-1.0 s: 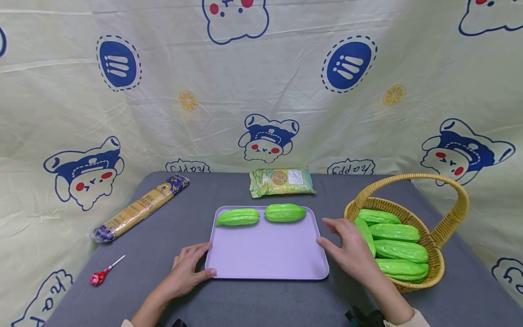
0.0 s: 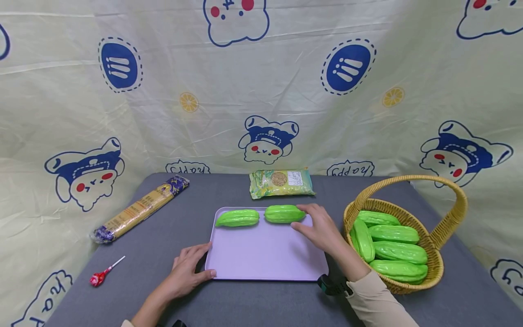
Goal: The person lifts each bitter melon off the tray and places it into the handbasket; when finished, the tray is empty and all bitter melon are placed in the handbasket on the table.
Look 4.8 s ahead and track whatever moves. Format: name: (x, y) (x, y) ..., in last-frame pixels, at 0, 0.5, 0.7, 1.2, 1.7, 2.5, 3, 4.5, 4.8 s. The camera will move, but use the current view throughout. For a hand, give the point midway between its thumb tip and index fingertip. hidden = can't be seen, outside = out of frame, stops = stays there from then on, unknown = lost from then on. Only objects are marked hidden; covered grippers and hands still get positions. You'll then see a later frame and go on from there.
green bitter melon: (284, 214) (284, 214) (285, 214) (285, 213) (285, 212) (283, 210) (282, 210) (328, 230) (347, 232)
right hand: (303, 214) (298, 212) (297, 212) (294, 211) (295, 210) (294, 208) (293, 207) (341, 229) (358, 230)

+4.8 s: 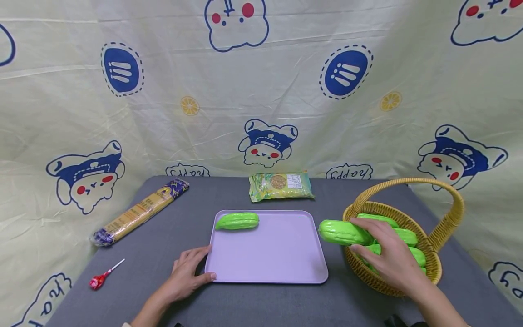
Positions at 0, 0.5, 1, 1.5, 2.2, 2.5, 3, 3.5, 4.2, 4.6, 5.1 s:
green bitter melon: (346, 233) (373, 233) (387, 230) (389, 222) stops
right hand: (357, 232) (383, 231) (397, 227) (399, 219) (395, 216) stops

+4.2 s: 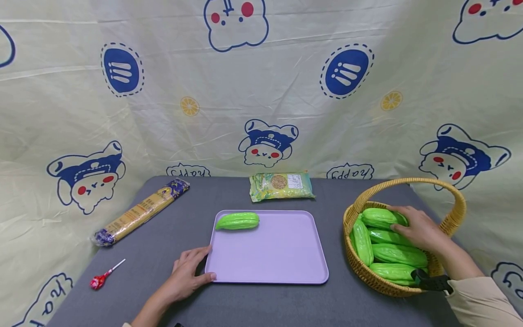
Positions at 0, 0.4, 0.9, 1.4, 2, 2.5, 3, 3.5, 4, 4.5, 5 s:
right hand: (394, 215) (394, 214) (393, 216) (382, 231) (353, 248) (324, 259) (299, 250) (281, 236) (271, 226) (263, 220) (260, 217)

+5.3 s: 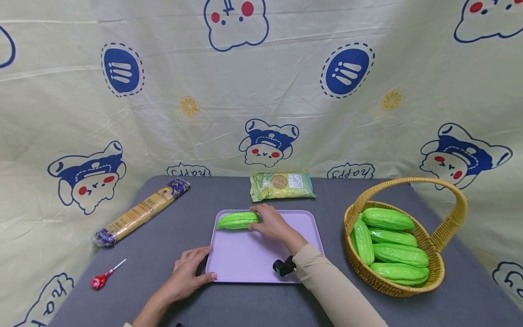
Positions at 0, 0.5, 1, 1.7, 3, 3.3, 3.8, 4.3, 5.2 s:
green bitter melon: (239, 221) (239, 221) (240, 220) (247, 222) (291, 238) (308, 243) (334, 248) (363, 240) (394, 239)
right hand: (258, 216) (257, 216) (257, 215) (267, 218) (314, 235) (329, 239) (355, 244) (385, 240) (414, 239)

